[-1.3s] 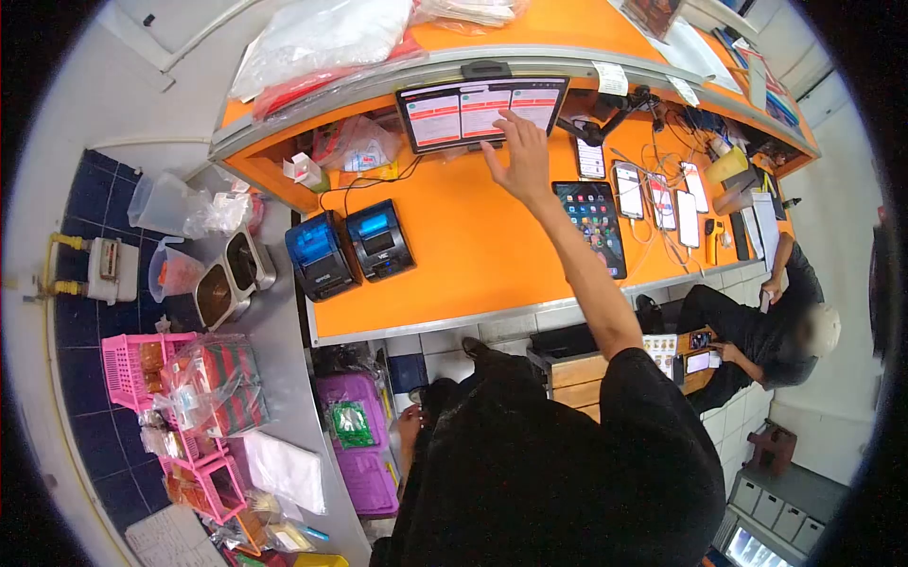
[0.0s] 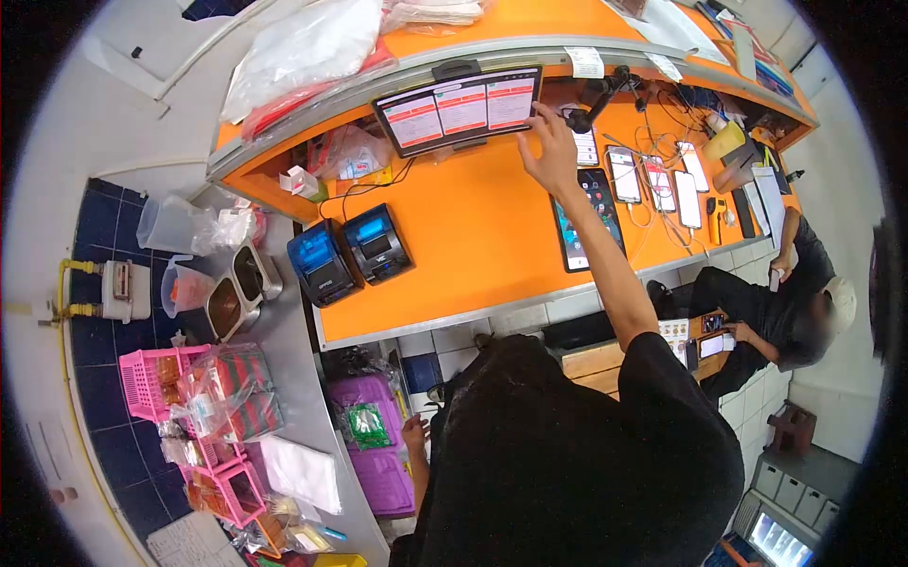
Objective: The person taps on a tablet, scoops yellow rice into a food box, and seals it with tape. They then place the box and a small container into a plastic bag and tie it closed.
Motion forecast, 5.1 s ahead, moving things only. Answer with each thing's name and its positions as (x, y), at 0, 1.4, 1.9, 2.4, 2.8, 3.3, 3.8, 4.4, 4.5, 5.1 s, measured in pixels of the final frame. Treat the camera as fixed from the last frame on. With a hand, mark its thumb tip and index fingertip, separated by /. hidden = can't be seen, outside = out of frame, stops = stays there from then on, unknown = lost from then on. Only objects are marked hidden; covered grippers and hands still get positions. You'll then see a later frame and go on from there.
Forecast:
left hand: (416, 413)/(419, 413) (451, 505)/(454, 503) outside/(532, 566) outside/(556, 565) outside outside outside outside outside outside
right hand: (523, 136)/(530, 123) (513, 391)/(522, 383) (451, 512)/(452, 497) outside outside outside outside outside outside outside

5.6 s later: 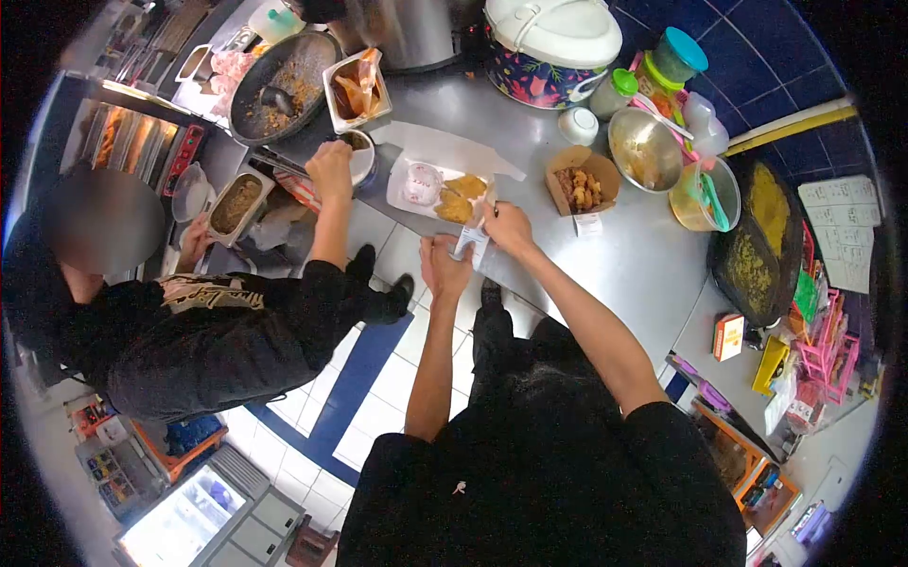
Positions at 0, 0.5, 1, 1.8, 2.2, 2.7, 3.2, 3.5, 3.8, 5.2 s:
small white and orange carton: (729, 336) (729, 336) (752, 347) stops
open meal box with fried chicken and rice: (440, 191) (576, 293) (674, 303) (674, 303) (674, 303) (716, 316) (737, 339) (736, 339) stops
white order receipt: (471, 245) (515, 352) (673, 323) (714, 394) (724, 382) (716, 377) (725, 372) (719, 371) stops
left hand: (471, 248)/(455, 241) (511, 354)/(501, 354) (680, 323)/(676, 314) (723, 393)/(719, 380) (720, 394)/(722, 389) (738, 361)/(741, 355) (723, 373)/(722, 365) (725, 359)/(728, 352) (726, 355)/(726, 350) (681, 409)/(679, 405)
right hand: (482, 205)/(490, 222) (645, 315)/(638, 324) (741, 368)/(752, 361) (737, 389)/(733, 382) (732, 385)/(736, 380) (717, 386)/(725, 376) (726, 381)/(737, 373) (724, 381)/(732, 371) (720, 371)/(729, 361) (834, 366)/(837, 365)

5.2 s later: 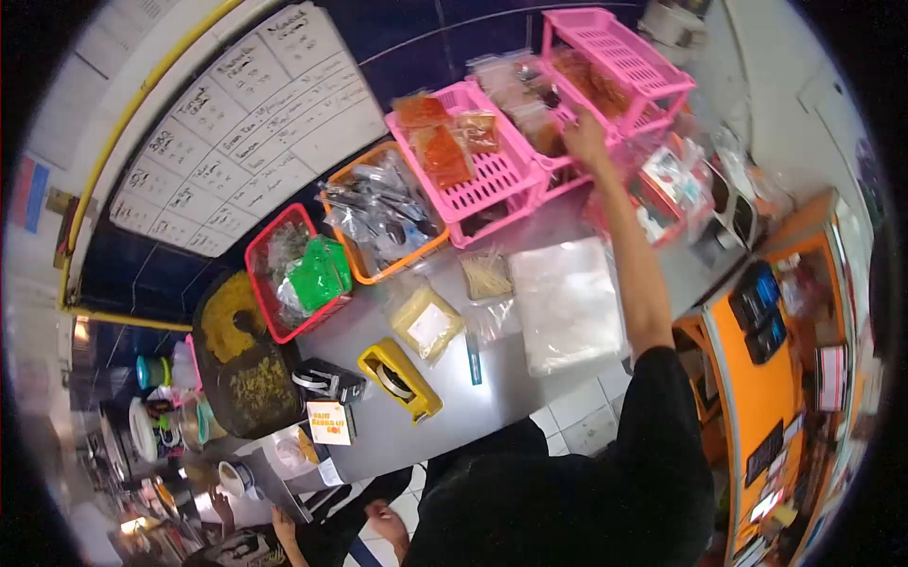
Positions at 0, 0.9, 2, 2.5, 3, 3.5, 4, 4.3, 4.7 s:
dark sauce sachet: (565, 119) (492, 157) (261, 466) (254, 447) (254, 447) hidden hidden hidden hidden
clear plastic cutlery packet: hidden (277, 287) (269, 455) (289, 444) stops
black mesh food cover: (244, 354) (244, 354) (244, 354) (253, 373) (198, 343) (188, 311) (185, 310) (184, 298) (203, 350)
steel tray with yellow food scraps: (260, 388) (260, 388) (260, 388) (260, 388) (260, 388) (260, 388) (268, 387) (249, 395) (181, 469)
left hand: (381, 505)/(378, 503) (276, 298)/(275, 297) (245, 466)/(246, 459) (227, 429)/(238, 424) (166, 408)/(169, 397) (259, 347)/(260, 337) (230, 407)/(223, 403) (218, 422)/(219, 414) (172, 495)/(164, 483)
right hand: (563, 119)/(570, 101) (498, 135)/(490, 128) (257, 469)/(252, 462) (246, 427)/(250, 422) (182, 411)/(183, 370) (162, 359)/(152, 333) (168, 360)/(151, 337) (171, 364)/(157, 337) (226, 398)/(202, 365)

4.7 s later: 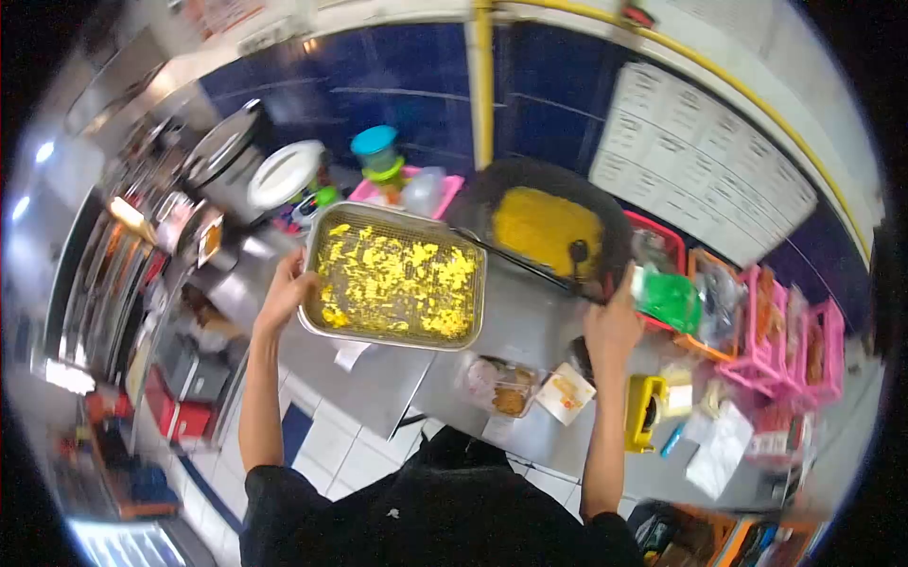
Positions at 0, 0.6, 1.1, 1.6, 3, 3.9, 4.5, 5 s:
black mesh food cover: (542, 227) (567, 278) hidden hidden (547, 252) (547, 252) (577, 154) (581, 155)
steel tray with yellow food scraps: (394, 276) (281, 307) (186, 234) (180, 185) hidden hidden hidden hidden
black serving scoop: (579, 255) (579, 255) (579, 255) (579, 255) (579, 255) (579, 255) (579, 255) (560, 291)
left hand: (321, 278)/(327, 255) (249, 368)/(246, 364) (177, 263)/(177, 270) (182, 189)/(180, 200) unknown
right hand: (603, 306)/(637, 268) (603, 304)/(614, 288) (329, 229)/(329, 221) (237, 155)/(240, 149) unknown

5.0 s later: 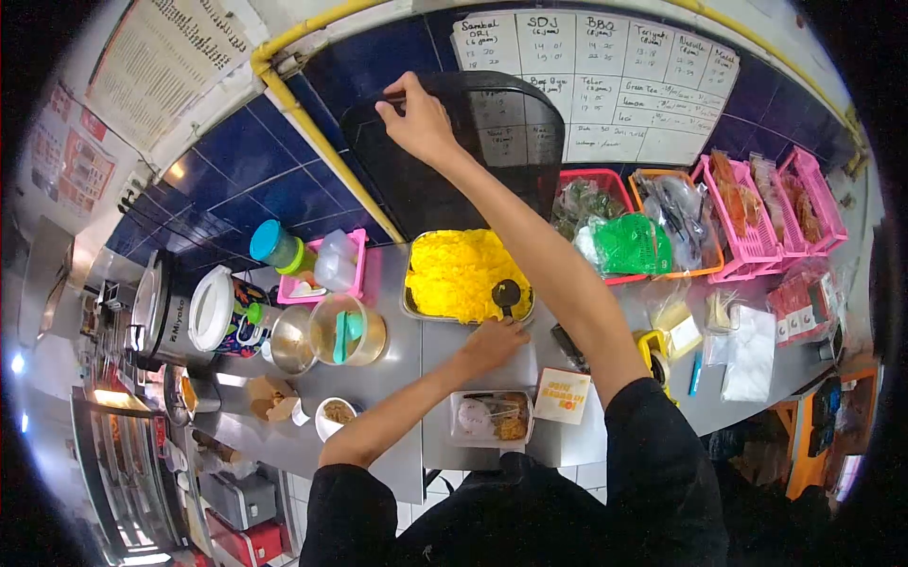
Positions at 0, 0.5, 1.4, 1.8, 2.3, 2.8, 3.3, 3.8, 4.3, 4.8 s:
black serving scoop: (506, 298) (506, 294) (526, 285) (526, 300) (498, 252) (470, 273) (465, 429) (491, 432) (493, 437) (499, 271)
left hand: (502, 359)/(528, 335) (511, 329)/(518, 323) (518, 300)/(533, 289) (522, 308)/(526, 298) (503, 259)/(506, 254) (458, 267)/(459, 264) (453, 430)/(453, 428) (486, 451)/(487, 447) (490, 453)/(487, 446) (492, 276)/(478, 261)
right hand: (378, 109)/(393, 93) (443, 214)/(450, 180) (545, 298)/(515, 307) (550, 301)/(516, 310) (536, 310)/(527, 314) (533, 328)/(534, 318) (542, 450)/(543, 449) (556, 468)/(556, 465) (570, 465)/(570, 462) (610, 445)/(608, 442)

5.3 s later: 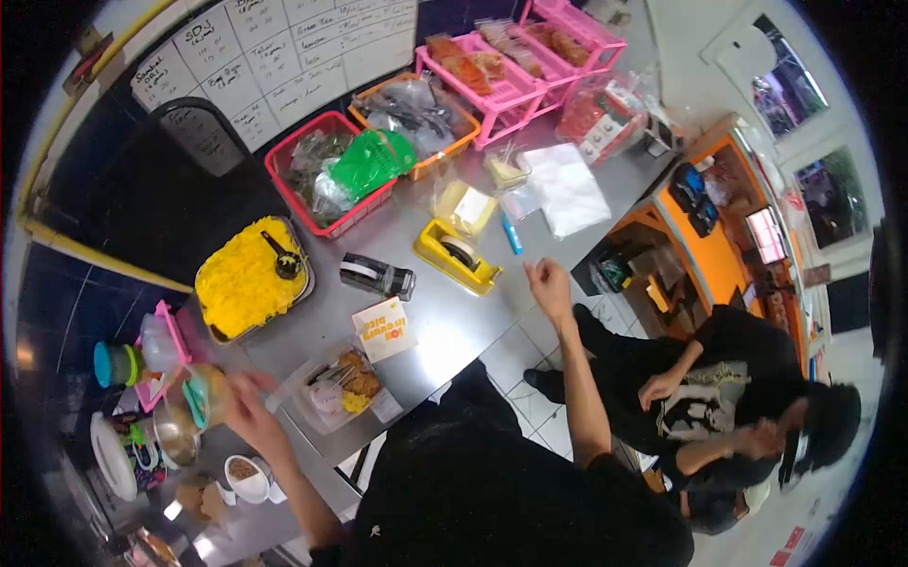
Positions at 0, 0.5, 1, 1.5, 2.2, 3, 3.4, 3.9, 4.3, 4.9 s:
blue highlighter: (511, 234) (525, 261) (469, 341) (354, 474) (370, 426) stops
translucent blue highlighter cap: hidden (532, 279) (497, 333) (474, 335) (427, 320) stops
left hand: (252, 377)/(255, 369) (513, 358)/(500, 334) (494, 331)/(489, 332) (347, 463)/(357, 456) (371, 413)/(372, 416) stops
right hand: (527, 267)/(536, 274) (525, 264)/(530, 243) (506, 325)/(497, 322) (469, 345)/(472, 338) (397, 406)/(383, 395) stops

